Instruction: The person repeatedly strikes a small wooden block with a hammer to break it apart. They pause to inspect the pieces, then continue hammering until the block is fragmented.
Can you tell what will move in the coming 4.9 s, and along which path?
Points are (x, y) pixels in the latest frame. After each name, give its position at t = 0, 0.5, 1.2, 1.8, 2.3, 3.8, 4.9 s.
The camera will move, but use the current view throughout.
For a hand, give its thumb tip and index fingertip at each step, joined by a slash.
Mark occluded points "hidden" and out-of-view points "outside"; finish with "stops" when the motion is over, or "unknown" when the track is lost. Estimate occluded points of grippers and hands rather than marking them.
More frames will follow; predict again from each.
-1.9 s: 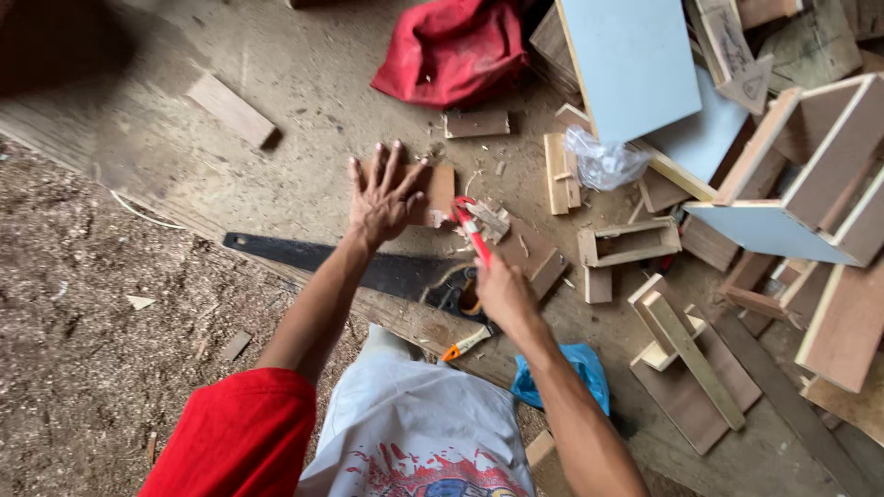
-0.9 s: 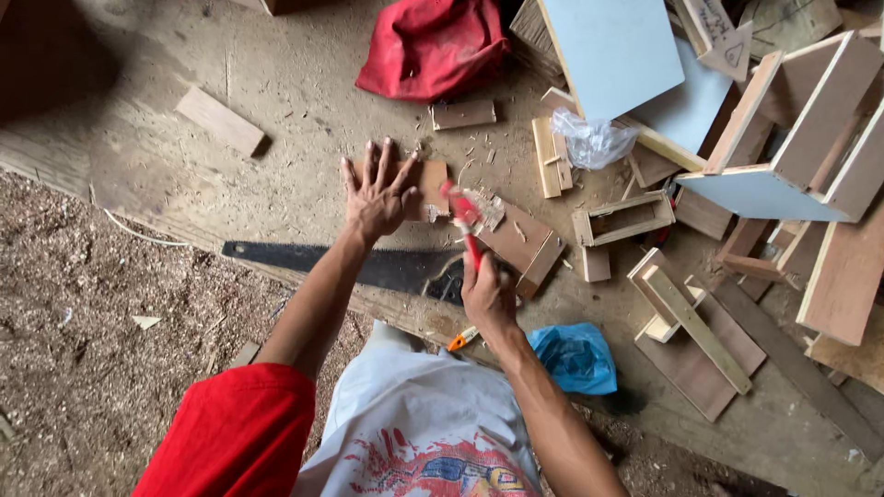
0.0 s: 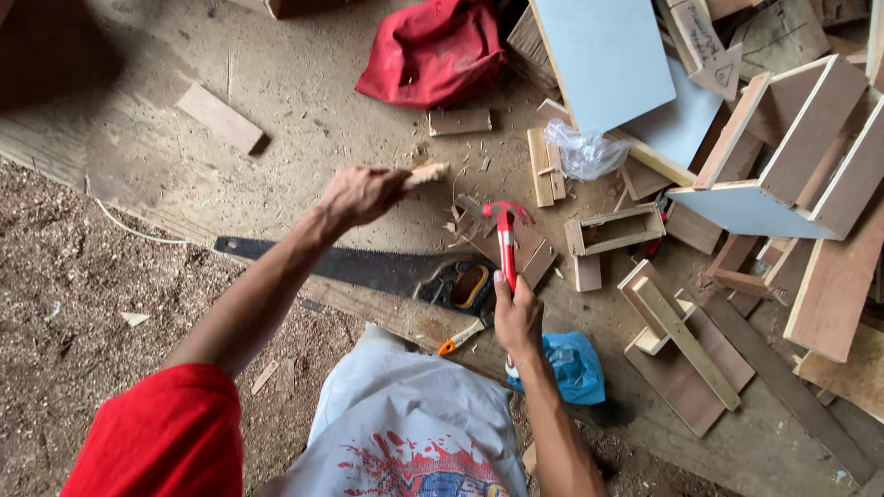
red and white claw hammer: (508, 269) (475, 190) (469, 197) (496, 193) (479, 197) (469, 228) (469, 205)
small plywood block with chipped corner: (407, 178) (401, 159) (404, 165) (397, 165) (401, 170) (393, 164) (391, 165)
left hand: (407, 197)/(405, 179) (390, 166)/(397, 159) (394, 174)/(395, 165) (395, 172)/(393, 164) (395, 170)/(395, 161) (402, 183)/(397, 145) (400, 171)/(395, 137)
right hand: (497, 275)/(501, 285) (476, 192)/(476, 205) (468, 201)/(465, 211) (485, 201)/(475, 222) (468, 197)/(474, 203) (461, 230)/(469, 232) (458, 216)/(469, 208)

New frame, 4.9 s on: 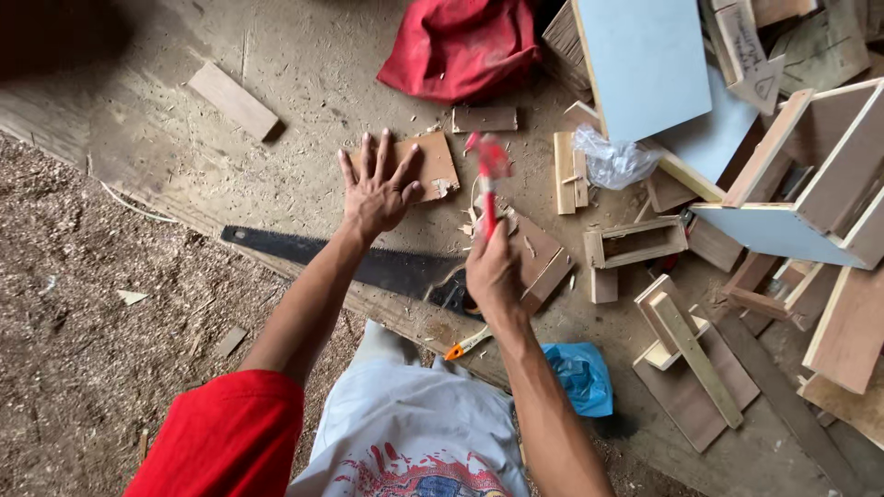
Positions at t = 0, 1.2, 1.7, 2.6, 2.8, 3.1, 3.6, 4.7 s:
red and white claw hammer: (489, 221) (481, 224) (477, 235) (478, 229) (480, 223) (476, 241) (476, 232) (529, 224)
small plywood block with chipped corner: (409, 171) (408, 171) (403, 172) (405, 169) (403, 171) (402, 178) (403, 171) (421, 189)
left hand: (418, 178)/(414, 141) (419, 182)/(415, 143) (419, 182)/(414, 145) (417, 184)/(410, 146) (418, 183)/(411, 143) (417, 184)/(410, 145) (418, 184)/(411, 144) (420, 193)/(410, 176)
right hand: (478, 232)/(488, 223) (478, 234)/(489, 237) (476, 243)/(491, 236) (476, 233)/(486, 233) (474, 238)/(482, 237) (468, 243)/(479, 239) (466, 242)/(473, 245) (516, 239)/(512, 254)

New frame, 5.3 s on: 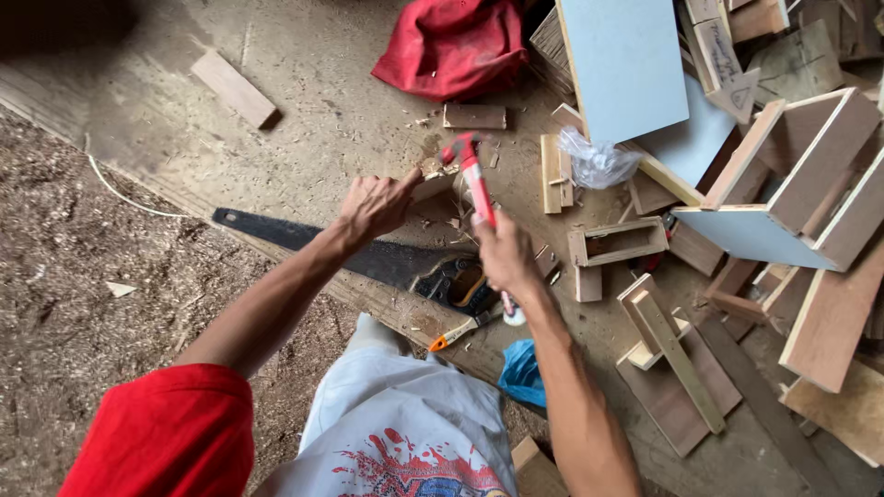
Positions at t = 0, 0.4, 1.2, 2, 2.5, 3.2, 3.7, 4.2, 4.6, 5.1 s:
red and white claw hammer: (485, 214) (502, 216) (485, 223) (473, 232) (468, 249) (486, 240) (428, 173) (441, 153) (443, 160) (425, 184)
small plywood block with chipped corner: (416, 191) (415, 198) (414, 190) (413, 195) (410, 191) (394, 166) (383, 161) (393, 167) stops
left hand: (409, 196)/(407, 173) (407, 191)/(408, 177) (405, 197)/(416, 174) (407, 193)/(412, 177) (405, 195)/(413, 166) (401, 167)/(364, 121) (408, 179)/(364, 136) stops
right hand: (474, 213)/(475, 230) (486, 216)/(494, 225) (477, 229)/(489, 222) (467, 226)/(467, 235) (461, 246)/(459, 263) (474, 242)/(472, 256) (427, 176)/(434, 179) (432, 173)/(439, 177) (436, 177)/(443, 185) (425, 187)/(432, 188)

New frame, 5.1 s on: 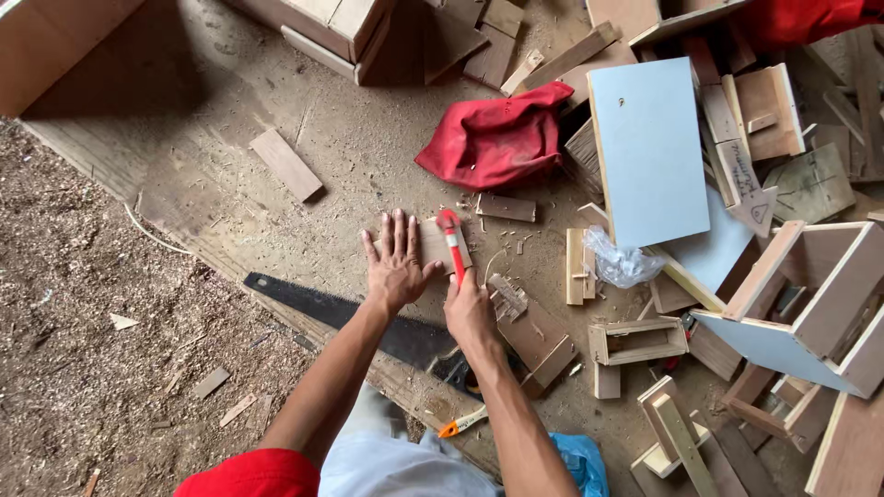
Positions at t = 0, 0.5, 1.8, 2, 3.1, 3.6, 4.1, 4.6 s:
red and white claw hammer: (459, 265) (472, 272) (574, 353) (541, 344) (536, 344) (522, 342) (547, 322) (541, 330)
small plywood block with chipped corner: (425, 247) (430, 249) (457, 281) (457, 284) (460, 279) (457, 281) (455, 283) (443, 241)
left hand: (442, 257)/(411, 213) (443, 258)/(414, 213) (452, 275)/(434, 287) (459, 284)/(438, 279) (453, 270)/(438, 281) (452, 274)/(440, 282) (449, 271)/(436, 285) (456, 313)/(454, 245)
right hand: (459, 268)/(464, 269) (460, 272)/(470, 276) (566, 356)/(551, 366) (527, 341)/(518, 349) (521, 347)/(507, 359) (513, 342)/(506, 356) (538, 332)/(534, 342) (530, 344)/(534, 343)

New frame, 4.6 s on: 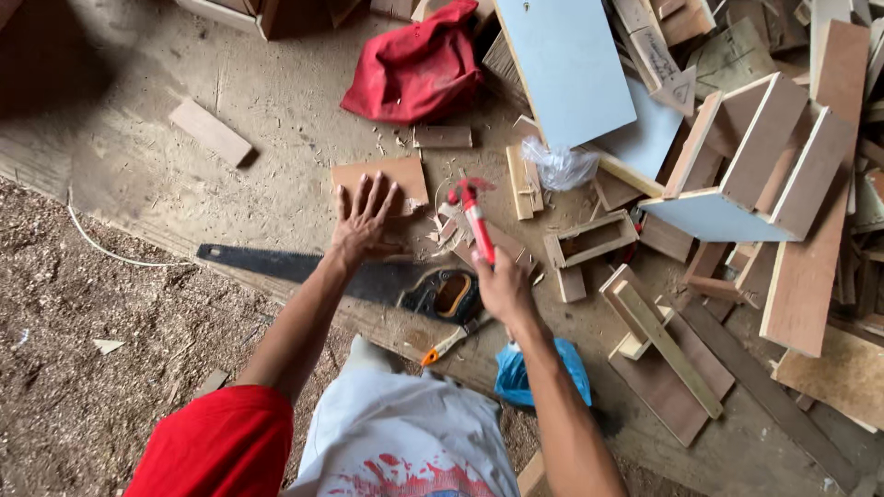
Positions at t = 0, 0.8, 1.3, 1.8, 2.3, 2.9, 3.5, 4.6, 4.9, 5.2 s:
red and white claw hammer: (483, 246) (427, 248) (442, 256) (444, 278) (489, 318) (498, 304) (463, 232) (454, 220) (457, 205) (454, 238)
small plywood block with chipped corner: (378, 189) (377, 198) (380, 203) (381, 205) (376, 197) (408, 233) (384, 215) (388, 215) (387, 215) (390, 222)
left hand: (408, 257)/(391, 191) (408, 264)/(392, 192) (411, 258)/(393, 191) (412, 253)/(395, 193) (395, 232)/(387, 184) (417, 228)/(389, 219) (368, 212)/(371, 218) (374, 219)/(369, 225) (373, 215)/(373, 226) (375, 220)/(381, 218)
right hand: (475, 260)/(482, 261) (423, 262)/(431, 266) (436, 267)/(448, 265) (438, 274)/(446, 277) (480, 320)/(478, 336) (485, 307)/(489, 309) (453, 238)/(453, 250) (449, 224)/(453, 228) (449, 217)/(444, 222) (438, 233)/(442, 253)

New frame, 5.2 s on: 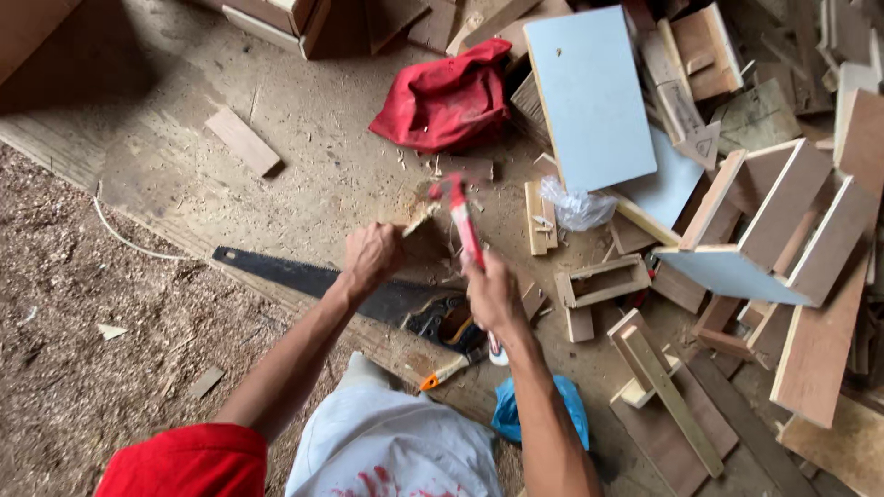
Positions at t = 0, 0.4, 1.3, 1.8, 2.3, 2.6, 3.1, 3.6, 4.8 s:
red and white claw hammer: (472, 254) (489, 241) (462, 263) (472, 249) (488, 277) (466, 270) (445, 217) (437, 222) (453, 219)
small plywood block with chipped corner: (409, 232) (403, 229) (402, 236) (404, 235) (397, 243) (385, 213) (385, 221) (388, 217) (391, 210)
left hand: (395, 228)/(400, 227) (389, 230)/(384, 242) (391, 231)/(388, 237) (390, 233)/(386, 244) (399, 232)/(383, 232) (405, 223)/(365, 183) (405, 225)/(364, 187) (408, 225)/(369, 186) (415, 227)/(373, 180)
right hand: (457, 248)/(459, 268) (475, 247)/(472, 262) (466, 251)/(466, 267) (469, 260)/(473, 267) (479, 278)/(484, 284) (459, 273)/(468, 275) (437, 231)/(444, 236) (430, 227)/(443, 233) (447, 228)/(457, 236)

